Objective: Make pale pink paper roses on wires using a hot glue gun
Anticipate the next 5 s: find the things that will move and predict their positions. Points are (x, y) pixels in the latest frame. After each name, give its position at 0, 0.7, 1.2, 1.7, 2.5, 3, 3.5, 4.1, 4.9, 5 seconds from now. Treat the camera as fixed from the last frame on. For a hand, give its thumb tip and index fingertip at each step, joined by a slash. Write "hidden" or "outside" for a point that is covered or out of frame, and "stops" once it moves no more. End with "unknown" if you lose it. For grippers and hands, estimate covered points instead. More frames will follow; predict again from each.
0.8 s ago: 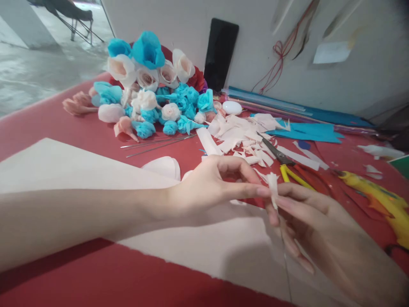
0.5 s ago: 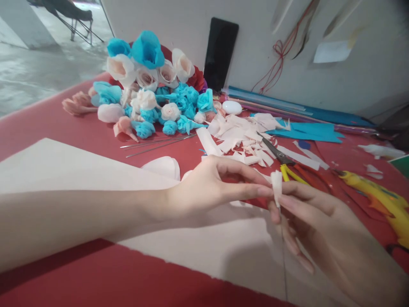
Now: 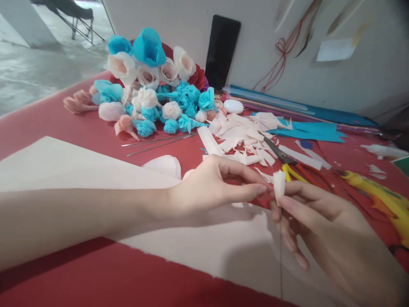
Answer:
pale pink paper rosebud on a wire: (279, 188) (280, 186) (282, 188) (277, 190) (280, 189) (278, 189) (275, 189) (280, 183) (309, 163) (315, 161)
left hand: (267, 192)/(271, 199) (258, 186)/(269, 195) (275, 197)/(266, 196) (276, 198)/(275, 201) (273, 193)/(271, 202) (273, 193)/(272, 198) (271, 196)/(268, 202) (276, 203)/(273, 207) (268, 200)/(270, 207) (267, 199)/(270, 208)
right hand: (273, 197)/(269, 201) (279, 194)/(267, 195) (277, 198)/(273, 205) (275, 204)/(274, 213) (278, 201)/(274, 208) (276, 201)/(273, 213) (276, 202)/(274, 215) (279, 196)/(274, 199) (304, 166)/(295, 171) (311, 164)/(301, 171)

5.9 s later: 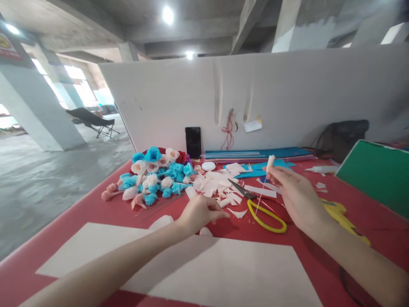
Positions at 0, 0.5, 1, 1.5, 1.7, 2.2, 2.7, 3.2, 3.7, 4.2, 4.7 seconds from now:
pale pink paper rosebud on a wire: (270, 166) (253, 177) (261, 173) (269, 174) (267, 175) (279, 169) (315, 148) (293, 154) (268, 159) (250, 186) (231, 215)
left hand: (227, 211)/(223, 214) (252, 190)/(255, 191) (247, 201)/(249, 214) (244, 203)/(245, 213) (246, 204)/(247, 209) (248, 203)/(250, 208) (243, 204)/(241, 206) (232, 200)/(229, 197) (229, 209)/(235, 194) (217, 205)/(218, 200) (224, 200)/(229, 192)
right hand: (270, 166)/(268, 171) (250, 180)/(247, 180) (256, 174)/(255, 179) (255, 178)/(258, 180) (254, 182)/(261, 183) (264, 173)/(271, 175) (281, 163)/(280, 165) (271, 170)/(271, 172) (257, 179)/(257, 184) (247, 274)/(248, 286) (235, 213)/(235, 226)

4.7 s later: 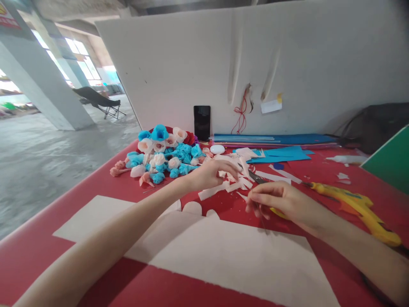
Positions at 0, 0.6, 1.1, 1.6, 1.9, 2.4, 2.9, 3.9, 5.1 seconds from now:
pale pink paper rosebud on a wire: (243, 198) (275, 180) (286, 207) (269, 179) (242, 198) (230, 223) (231, 222) (231, 222) (232, 209)
pale pink paper petal: (212, 216) (212, 216) (212, 216) (212, 216) (212, 216) (215, 218) (215, 219) (216, 219) (222, 213)
left hand: (235, 183)/(240, 175) (268, 192)/(279, 179) (275, 199)/(280, 197) (269, 192)/(272, 175) (227, 204)/(232, 205) (215, 214)/(219, 216) (213, 216)/(216, 217) (210, 216)/(214, 220) (216, 205)/(220, 201)
right hand: (249, 196)/(247, 209) (260, 189)/(253, 192) (262, 194)/(255, 184) (260, 190)/(260, 201) (241, 210)/(245, 228) (233, 236)/(239, 251) (234, 235)/(240, 252) (235, 234)/(239, 251) (233, 223)/(230, 230)

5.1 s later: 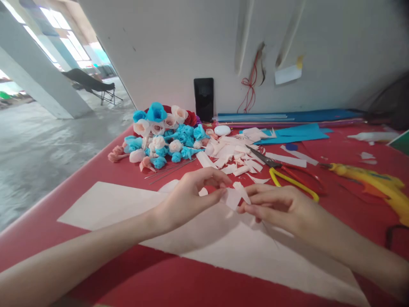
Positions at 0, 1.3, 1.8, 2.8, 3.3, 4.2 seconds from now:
pale pink paper rosebud on a wire: (243, 194) (336, 219) (305, 194) (296, 178) (293, 176) (298, 172)
right hand: (245, 210)/(242, 217) (303, 215)/(274, 209) (283, 201)/(274, 199) (278, 196)/(270, 178) (282, 194)/(286, 171) (284, 192)/(284, 226)

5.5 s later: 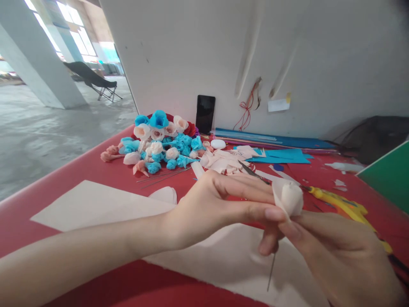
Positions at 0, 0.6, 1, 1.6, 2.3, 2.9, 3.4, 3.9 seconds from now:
pale pink paper rosebud on a wire: (291, 202) (295, 208) (292, 208) (270, 220) (276, 245) (275, 248) (270, 237) (267, 233)
pale pink paper petal: (283, 197) (287, 206) (286, 205) (266, 217) (275, 242) (274, 244) (269, 234) (267, 231)
left hand: (284, 220)/(297, 244) (289, 226)/(302, 241) (287, 227)/(300, 240) (269, 245)/(288, 222) (267, 243)/(278, 251) (262, 252)/(276, 256) (260, 241)/(271, 244) (256, 239)/(267, 239)
right hand: (271, 221)/(271, 257) (280, 214)/(272, 239) (273, 215)/(267, 244) (265, 242)/(276, 278) (274, 261)/(289, 284) (276, 264)/(288, 277) (276, 251)/(268, 244) (271, 243)/(278, 258)

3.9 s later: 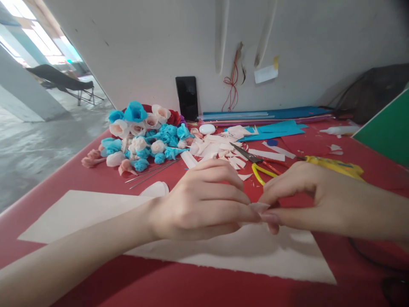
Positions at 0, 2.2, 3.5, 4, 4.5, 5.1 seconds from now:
pale pink paper rosebud on a wire: (258, 211) (248, 193) (244, 191) (234, 194) (237, 196) (237, 197)
pale pink paper petal: (258, 210) (245, 194) (242, 192) (233, 194) (235, 196) (235, 197)
left hand: (247, 220)/(257, 218) (249, 200)/(251, 199) (242, 196)/(245, 199) (235, 198)/(239, 200) (236, 198)/(239, 201) (237, 201)/(238, 203)
right hand: (263, 221)/(272, 234) (281, 198)/(269, 194) (270, 165)/(272, 170) (256, 166)/(266, 173) (242, 197)/(242, 202) (240, 199)/(246, 208)

